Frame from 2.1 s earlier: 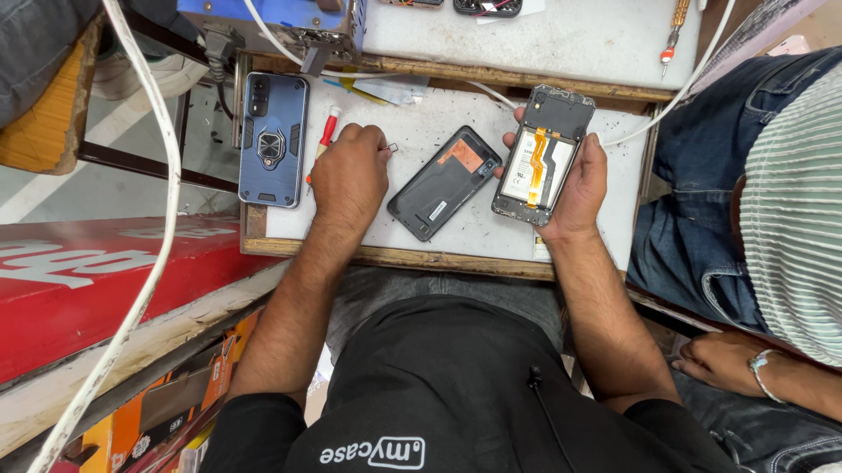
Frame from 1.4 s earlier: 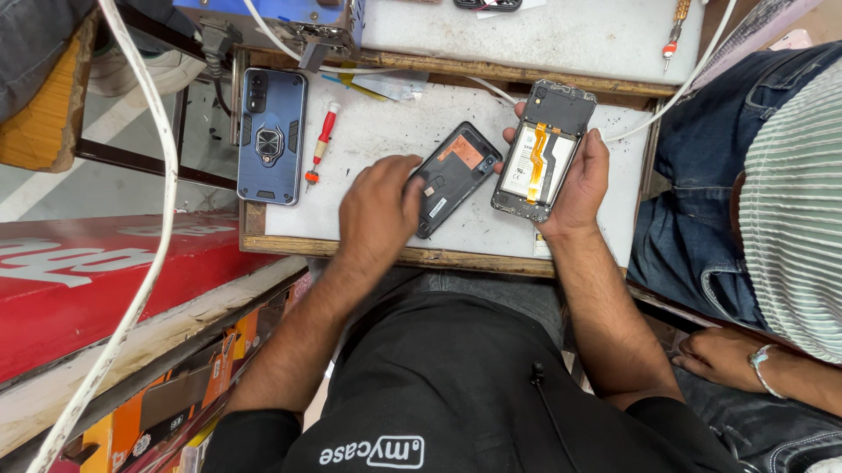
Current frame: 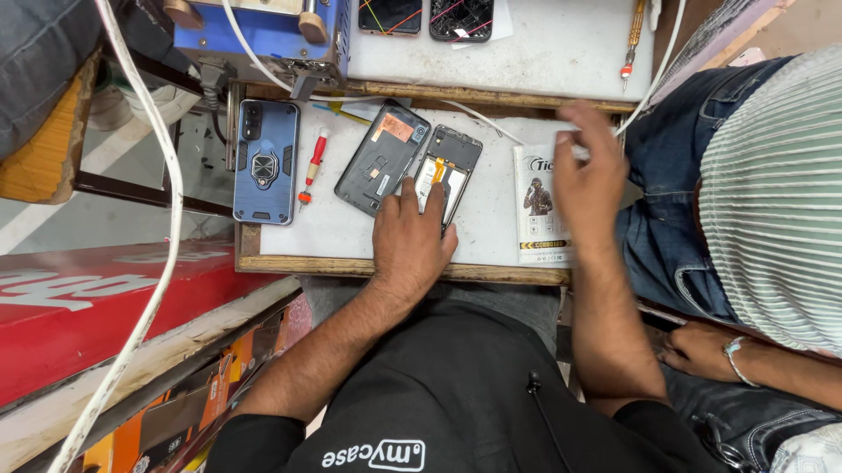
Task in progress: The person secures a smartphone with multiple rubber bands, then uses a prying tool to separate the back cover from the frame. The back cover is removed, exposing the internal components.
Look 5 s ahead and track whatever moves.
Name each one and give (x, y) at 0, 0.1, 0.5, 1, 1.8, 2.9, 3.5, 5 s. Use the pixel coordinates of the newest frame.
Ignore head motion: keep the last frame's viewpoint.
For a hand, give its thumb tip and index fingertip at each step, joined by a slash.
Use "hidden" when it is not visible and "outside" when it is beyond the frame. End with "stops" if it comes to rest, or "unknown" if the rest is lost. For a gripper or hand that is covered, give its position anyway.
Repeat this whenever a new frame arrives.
small red screwdriver: (313, 168) (313, 168) (320, 155) (413, 210) (406, 147) hidden hidden hidden
left hand: (451, 229)/(435, 185) (442, 218)/(421, 181) (334, 163)/(315, 156) (421, 215)/(406, 209) (425, 145)/(405, 116) (428, 152)/(428, 118) (435, 152)/(430, 126) (431, 151)/(433, 128)
right hand: (560, 133)/(558, 107) (587, 118)/(586, 100) (472, 200)/(479, 179) (438, 240)/(452, 180) (427, 225)/(437, 178) (426, 217)/(433, 173) (430, 219)/(434, 176) unknown

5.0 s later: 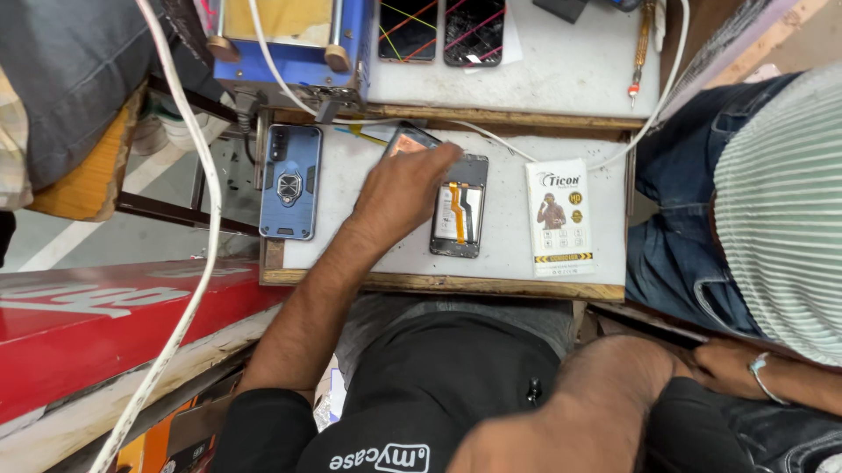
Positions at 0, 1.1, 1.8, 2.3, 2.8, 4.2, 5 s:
dark phone back cover with orange sticker: (407, 145) (407, 145) (407, 145) (395, 192) (395, 192) (390, 172) (390, 172)
small red screwdriver: hidden (406, 161) (338, 179) (361, 210) (356, 216) (447, 167) hidden
left hand: (446, 170)/(447, 148) (418, 155)/(399, 123) (352, 180)/(328, 141) (374, 212)/(356, 209) (377, 214)/(358, 200) (465, 159)/(456, 122) (466, 182)/(467, 154)

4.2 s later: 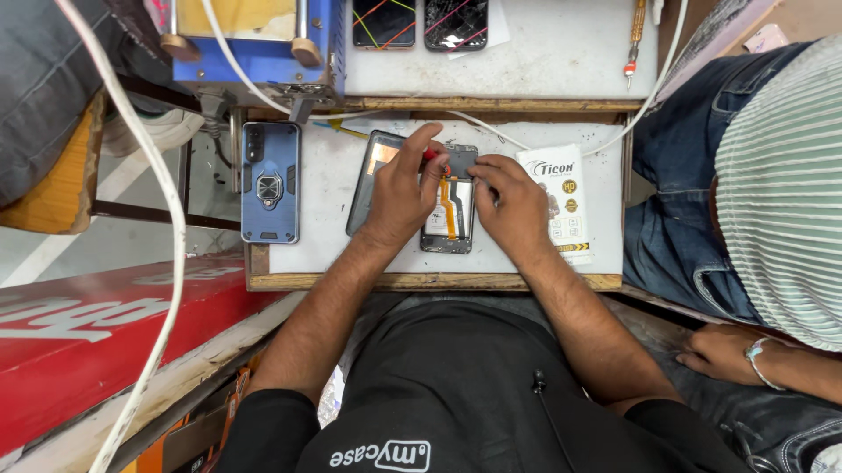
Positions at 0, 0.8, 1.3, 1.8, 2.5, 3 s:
left hand: (454, 147)/(443, 109) (457, 171)/(456, 142) (456, 162)/(449, 140) (462, 166)/(467, 146) (460, 162)/(467, 135) (457, 158)/(458, 134)

